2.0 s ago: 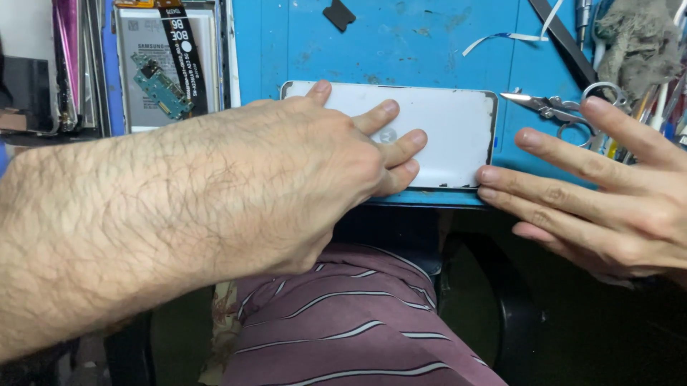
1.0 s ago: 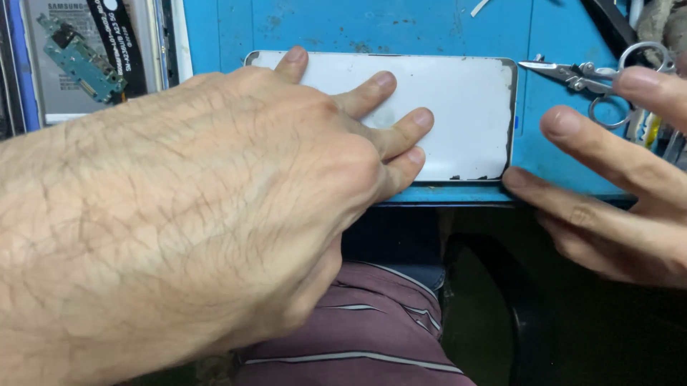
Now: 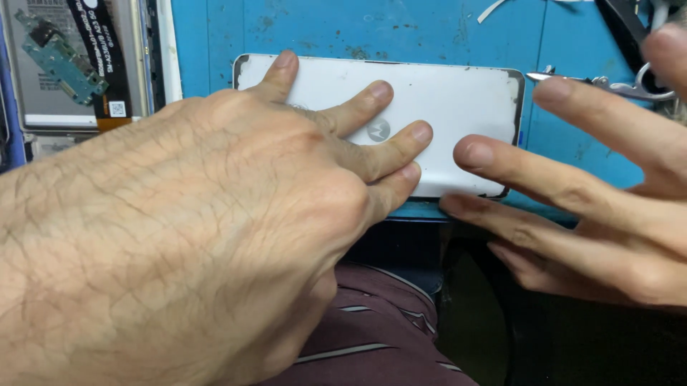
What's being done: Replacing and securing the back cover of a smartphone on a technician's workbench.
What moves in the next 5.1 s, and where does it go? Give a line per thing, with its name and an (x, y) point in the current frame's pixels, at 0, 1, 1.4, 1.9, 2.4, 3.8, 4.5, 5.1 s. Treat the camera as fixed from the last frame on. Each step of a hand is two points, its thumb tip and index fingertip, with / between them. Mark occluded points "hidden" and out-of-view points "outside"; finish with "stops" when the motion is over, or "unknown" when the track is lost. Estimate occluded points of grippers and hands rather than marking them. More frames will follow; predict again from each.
left hand: (310, 277)/(392, 182) (311, 287)/(355, 216) (306, 277)/(344, 218) (300, 276)/(324, 239) (303, 267)/(334, 203) (310, 252)/(385, 162) (323, 278)/(394, 181) (319, 273)/(395, 185)
right hand: (504, 209)/(444, 186) (572, 209)/(520, 190) (542, 250)/(476, 209) (572, 227)/(515, 186) (557, 232)/(485, 200) (530, 262)/(530, 211) (399, 280)/(480, 215) (382, 265)/(498, 208)

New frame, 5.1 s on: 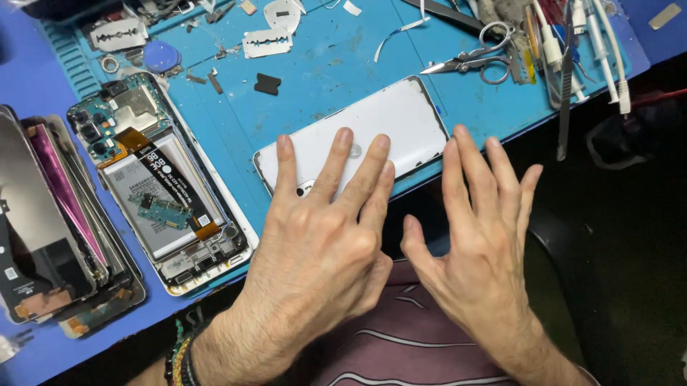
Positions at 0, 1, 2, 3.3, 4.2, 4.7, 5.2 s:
left hand: (375, 249)/(383, 167) (369, 257)/(379, 167) (369, 264)/(383, 167) (364, 250)/(379, 168) (335, 282)/(338, 221) (426, 239)/(438, 169) (330, 288)/(328, 229)
right hand: (410, 224)/(448, 141) (403, 224)/(442, 142) (401, 229)/(440, 129) (369, 237)/(387, 107) (399, 198)/(395, 102) (417, 198)/(415, 99) (415, 194)/(413, 96)

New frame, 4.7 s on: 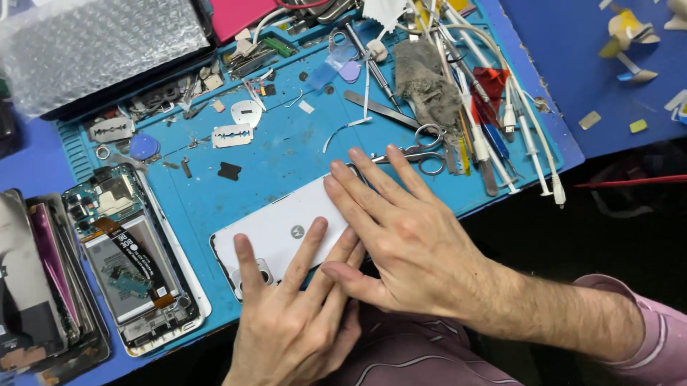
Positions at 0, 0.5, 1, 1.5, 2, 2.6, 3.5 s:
dark metal scalpel: (478, 146) (478, 146) (478, 146) (494, 120) (505, 101) (482, 185) (459, 144)
left hand: (355, 303)/(360, 240) (272, 346)/(269, 289) (379, 296)/(369, 238) (381, 293)/(358, 219) (374, 289)/(355, 218) (363, 267)/(337, 216) (326, 266)/(325, 251)
right hand: (332, 268)/(332, 181) (338, 262)/(329, 179) (344, 251)/(338, 179) (478, 176)/(497, 154) (517, 137)/(525, 131) (535, 150)/(512, 166) (552, 127)/(540, 142)

